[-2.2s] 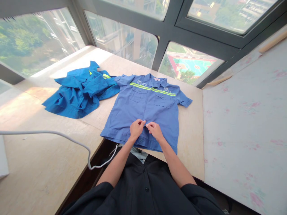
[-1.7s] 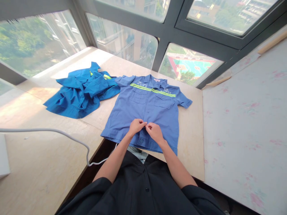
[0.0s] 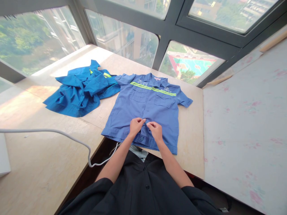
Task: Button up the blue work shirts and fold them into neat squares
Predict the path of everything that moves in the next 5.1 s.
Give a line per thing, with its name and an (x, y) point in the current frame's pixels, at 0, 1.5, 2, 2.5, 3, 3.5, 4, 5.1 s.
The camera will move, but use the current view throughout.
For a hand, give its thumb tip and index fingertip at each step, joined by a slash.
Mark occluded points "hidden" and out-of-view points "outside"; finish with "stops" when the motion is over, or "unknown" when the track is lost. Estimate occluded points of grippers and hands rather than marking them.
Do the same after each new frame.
periwinkle blue work shirt with yellow stripe: (147, 110) (146, 113) (148, 115) (149, 116) (149, 117) (149, 115) (149, 114) (149, 117)
left hand: (145, 119)/(143, 124) (128, 126)/(125, 123) (147, 121)/(144, 113) (150, 124)/(144, 112) (146, 120)/(144, 114) (150, 117)/(151, 116) (151, 114)/(150, 114) (150, 117)/(151, 113)
right hand: (148, 123)/(147, 125) (160, 138)/(161, 129) (165, 137)/(165, 132) (151, 117)/(145, 115) (156, 118)/(153, 119) (156, 116)/(153, 117) (153, 117)/(151, 119) (151, 118)/(149, 116)

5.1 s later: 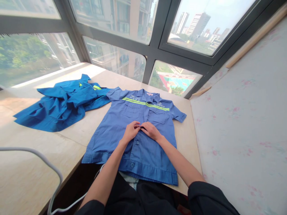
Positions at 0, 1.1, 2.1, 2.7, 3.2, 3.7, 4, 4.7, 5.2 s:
right hand: (141, 129)/(139, 128) (143, 129)/(139, 128) (143, 128)/(140, 127) (143, 128)/(139, 127) (143, 128)/(139, 127) (143, 125)/(138, 125) (143, 124)/(142, 122) (142, 127)/(141, 128) (142, 129)/(140, 129)

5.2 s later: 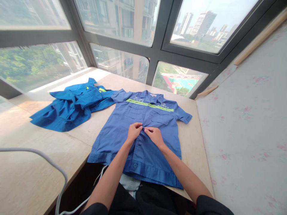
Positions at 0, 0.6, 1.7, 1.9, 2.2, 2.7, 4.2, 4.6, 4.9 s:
left hand: (142, 127)/(143, 124) (142, 126)/(143, 125) (145, 126)/(142, 130) (146, 127)/(142, 131) (144, 125)/(142, 131) (144, 125)/(142, 129) (138, 129)/(136, 123) (135, 130)/(131, 121) (133, 130)/(128, 121)
right hand: (145, 129)/(143, 130) (143, 127)/(144, 129) (144, 129)/(145, 133) (144, 129)/(145, 133) (144, 129)/(144, 132) (144, 129)/(144, 131) (147, 135)/(147, 127) (152, 142)/(154, 131) (158, 144)/(161, 134)

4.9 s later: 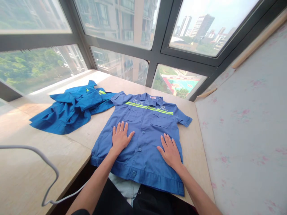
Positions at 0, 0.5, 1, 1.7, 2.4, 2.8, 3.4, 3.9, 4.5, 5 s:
periwinkle blue work shirt with yellow stripe: (143, 133) (142, 133) (143, 134) (143, 137) (142, 142) (142, 143) stops
left hand: (133, 132)/(127, 123) (123, 131)/(116, 123) (116, 126)/(109, 124) (142, 128)/(140, 121) (142, 133)/(139, 124) (142, 135)/(139, 126) (142, 129)/(144, 127) (144, 129)/(145, 130) (145, 127)/(144, 127) (145, 127)/(145, 128)
right hand: (158, 147)/(160, 136) (158, 147)/(161, 136) (158, 149)/(161, 138) (159, 157)/(160, 145) (144, 131)/(137, 124) (150, 129)/(145, 128) (149, 129)/(147, 130) (149, 128)/(146, 129) (146, 129)/(145, 130) (145, 129)/(145, 128)

